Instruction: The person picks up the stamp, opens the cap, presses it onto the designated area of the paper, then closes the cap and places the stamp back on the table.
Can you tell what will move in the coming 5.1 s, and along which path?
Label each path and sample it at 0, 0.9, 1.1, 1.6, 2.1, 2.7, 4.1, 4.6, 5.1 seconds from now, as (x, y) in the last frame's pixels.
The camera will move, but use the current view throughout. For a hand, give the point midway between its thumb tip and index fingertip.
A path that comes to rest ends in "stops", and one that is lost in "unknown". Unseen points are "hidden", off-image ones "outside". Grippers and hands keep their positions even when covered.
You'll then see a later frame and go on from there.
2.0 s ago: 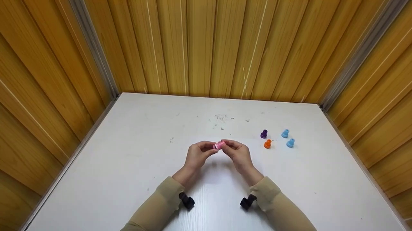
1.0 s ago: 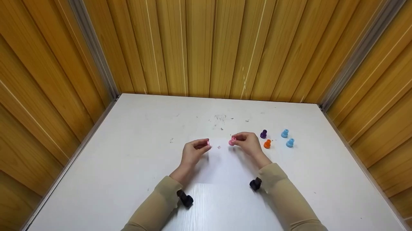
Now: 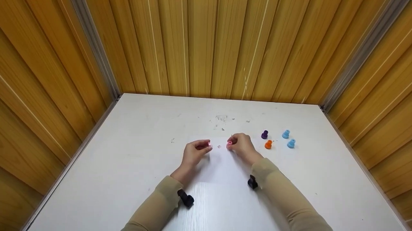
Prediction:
pink stamp: (229, 145) (229, 145) (229, 146) (231, 139) (239, 133) (229, 141) (221, 148) (222, 147) (232, 143)
pink stamp cap: (210, 144) (210, 144) (209, 144) (209, 144) (209, 143) (215, 147) (217, 149) (218, 148) (229, 145)
left hand: (214, 147) (214, 147) (214, 147) (214, 146) (214, 145) (220, 149) (222, 151) (211, 152) (209, 159)
right hand: (231, 147) (231, 148) (231, 148) (234, 140) (241, 134) (232, 143) (224, 149) (226, 148) (236, 143)

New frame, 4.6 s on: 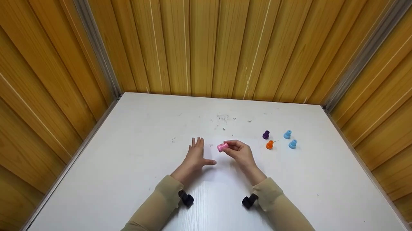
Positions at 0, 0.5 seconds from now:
pink stamp: (223, 147) (233, 143)
pink stamp cap: (219, 148) (230, 145)
right hand: (227, 148) (237, 143)

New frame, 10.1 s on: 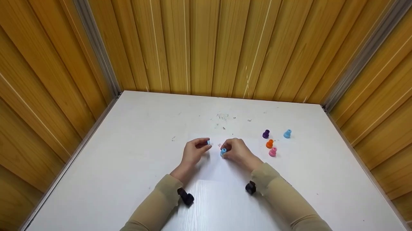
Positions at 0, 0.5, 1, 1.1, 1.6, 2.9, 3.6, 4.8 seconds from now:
light blue stamp: (223, 152) (224, 147) (229, 139) (227, 140) (223, 144) (223, 144) (227, 141) (276, 160)
light blue stamp cap: (209, 142) (209, 142) (211, 142) (213, 143) (217, 146) (219, 145) (223, 143) (275, 163)
left hand: (214, 145) (214, 144) (216, 144) (218, 145) (221, 148) (214, 149) (211, 159) (211, 159)
right hand: (226, 156) (226, 149) (230, 140) (229, 141) (225, 145) (226, 145) (230, 142) (279, 162)

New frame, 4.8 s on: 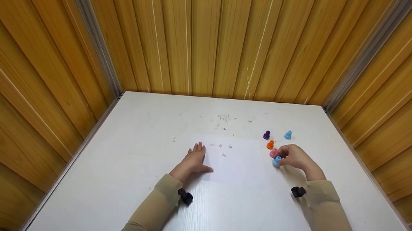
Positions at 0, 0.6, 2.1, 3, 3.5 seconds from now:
right hand: (279, 163) (279, 166) (294, 132) (292, 135) unknown

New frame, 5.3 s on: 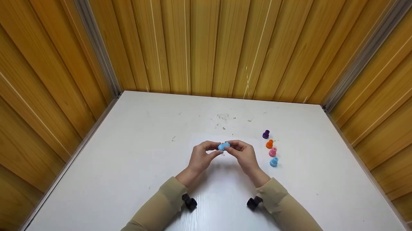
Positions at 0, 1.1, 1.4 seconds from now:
light blue stamp: (224, 146) (234, 141) hidden
light blue stamp cap: (220, 148) (209, 143) hidden
left hand: (225, 150) (213, 146) unknown
right hand: (228, 147) (237, 142) unknown

